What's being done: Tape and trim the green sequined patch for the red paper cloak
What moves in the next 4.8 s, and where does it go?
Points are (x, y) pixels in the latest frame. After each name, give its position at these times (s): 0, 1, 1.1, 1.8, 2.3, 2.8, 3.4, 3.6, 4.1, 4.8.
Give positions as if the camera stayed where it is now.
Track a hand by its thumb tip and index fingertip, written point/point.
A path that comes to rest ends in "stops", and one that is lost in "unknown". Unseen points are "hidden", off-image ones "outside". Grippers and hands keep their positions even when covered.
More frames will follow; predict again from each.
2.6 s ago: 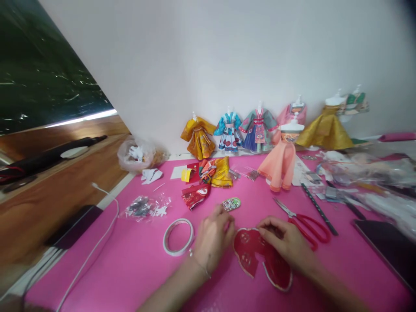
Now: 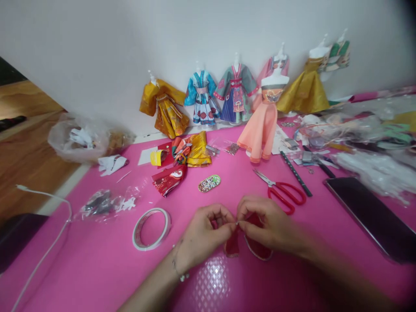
red scalloped paper cloak: (248, 237) (245, 242) (245, 242) (245, 247) (245, 245) (244, 240) (244, 240) (244, 240) (244, 241) (246, 237)
left hand: (236, 225)/(232, 228) (243, 236)/(237, 242) (242, 237)/(237, 243) (240, 241)/(236, 245) (237, 235)/(233, 240) (236, 228)/(232, 234) (233, 231)/(233, 237) (234, 231)/(233, 236) (237, 231)/(233, 236) (229, 222)/(226, 223)
right hand: (243, 224)/(242, 228) (240, 233)/(246, 237) (239, 234)/(246, 237) (237, 239)/(246, 241) (241, 229)/(243, 229) (242, 227)/(242, 234) (241, 228)/(244, 237) (243, 228)/(244, 237) (245, 231)/(244, 236) (248, 218)/(248, 226)

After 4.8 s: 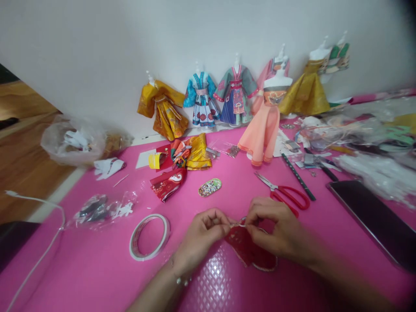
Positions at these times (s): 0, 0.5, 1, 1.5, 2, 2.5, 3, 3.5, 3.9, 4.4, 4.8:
red scalloped paper cloak: (250, 245) (249, 243) (250, 239) (252, 242) (250, 244) (248, 242) (249, 242) (249, 244) (249, 240) (253, 245) (255, 253)
left hand: (232, 230)/(229, 231) (228, 221)/(223, 222) (224, 220)/(224, 214) (233, 222)/(236, 224) (229, 225)/(232, 229) (148, 203)/(155, 203) (123, 205)/(119, 204) (132, 202)/(131, 204) (214, 221)/(216, 221) (225, 230)/(230, 233) (239, 240)/(235, 244)
right hand: (252, 226)/(252, 234) (252, 228)/(251, 233) (255, 220)/(253, 224) (245, 221)/(242, 228) (244, 218)/(244, 228) (245, 217)/(243, 224) (245, 216)/(244, 220) (246, 213)/(245, 217) (247, 207)/(245, 212) (249, 222)/(236, 216) (249, 237)/(250, 240)

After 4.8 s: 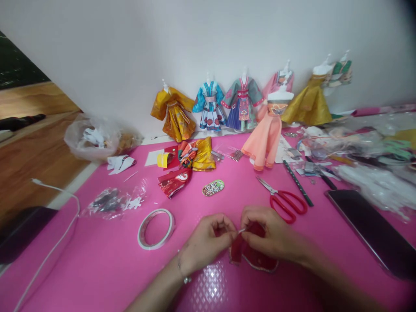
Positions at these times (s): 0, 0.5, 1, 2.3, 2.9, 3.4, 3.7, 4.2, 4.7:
left hand: (238, 235)/(234, 239) (243, 234)/(237, 241) (242, 237)/(238, 243) (245, 242)/(239, 245) (247, 239)/(239, 244) (245, 239)/(238, 244) (240, 229)/(235, 236) (236, 229)/(238, 234) (235, 229)/(238, 235)
right hand: (247, 234)/(248, 236) (245, 234)/(244, 235) (245, 235)/(246, 239) (245, 242)/(248, 245) (244, 239)/(248, 243) (243, 238)/(246, 241) (250, 226)/(249, 229) (243, 227)/(240, 233) (243, 227)/(243, 234)

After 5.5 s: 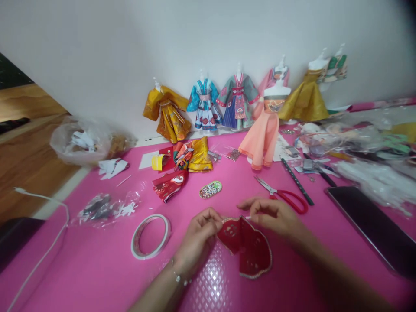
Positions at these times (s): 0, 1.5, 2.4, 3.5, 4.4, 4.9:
left hand: (227, 223)/(220, 226) (227, 227)/(232, 230) (226, 231)/(232, 234) unknown
right hand: (249, 217)/(251, 224) (248, 221)/(246, 227) (241, 227)/(239, 234) (243, 219)/(242, 222) (244, 217)/(243, 221) (249, 205)/(245, 210)

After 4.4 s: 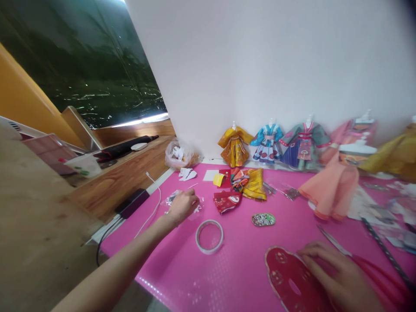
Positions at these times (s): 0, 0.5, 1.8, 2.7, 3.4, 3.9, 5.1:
red scalloped paper cloak: (296, 284) (296, 284) (293, 282) (289, 268) (282, 265) (284, 265) (286, 264)
left hand: (200, 206)/(198, 201) (193, 198)/(196, 197) outside/(308, 302) outside/(296, 299) (274, 311)/(286, 289) (271, 291)/(284, 284) (269, 238)/(272, 233)
right hand: (302, 256)/(299, 261) (311, 246)/(304, 250) (320, 238)/(309, 229) (320, 254)/(312, 254) (306, 251)/(301, 246) (302, 252)/(296, 244) (304, 250)/(299, 242)

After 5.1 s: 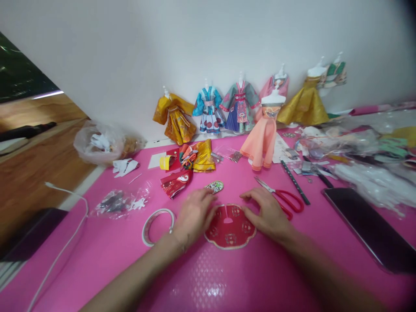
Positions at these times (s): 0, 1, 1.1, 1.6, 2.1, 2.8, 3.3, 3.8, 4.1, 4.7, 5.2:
green oval case of sequins: (214, 188) (219, 205) (223, 213) (221, 224) (229, 242) (242, 277) (242, 274) (244, 275) (242, 277) (241, 256) (236, 260)
left hand: (216, 208)/(220, 202) (216, 210)/(218, 203) (217, 218)/(221, 211) (217, 228)/(222, 218) (222, 246)/(231, 233) (242, 291)/(254, 274) (247, 287)/(260, 279) (245, 297)/(258, 295) (244, 294)/(256, 273) (219, 265)/(221, 233) outside/(248, 271)
right hand: (245, 206)/(240, 201) (251, 198)/(244, 197) (251, 196)/(243, 195) (273, 201)/(264, 196) (276, 220)/(271, 218) (246, 296)/(252, 262) (247, 291)/(247, 263) (246, 293)/(248, 262) (246, 298)/(249, 261) (250, 279)/(253, 246) (241, 280)/(245, 251)

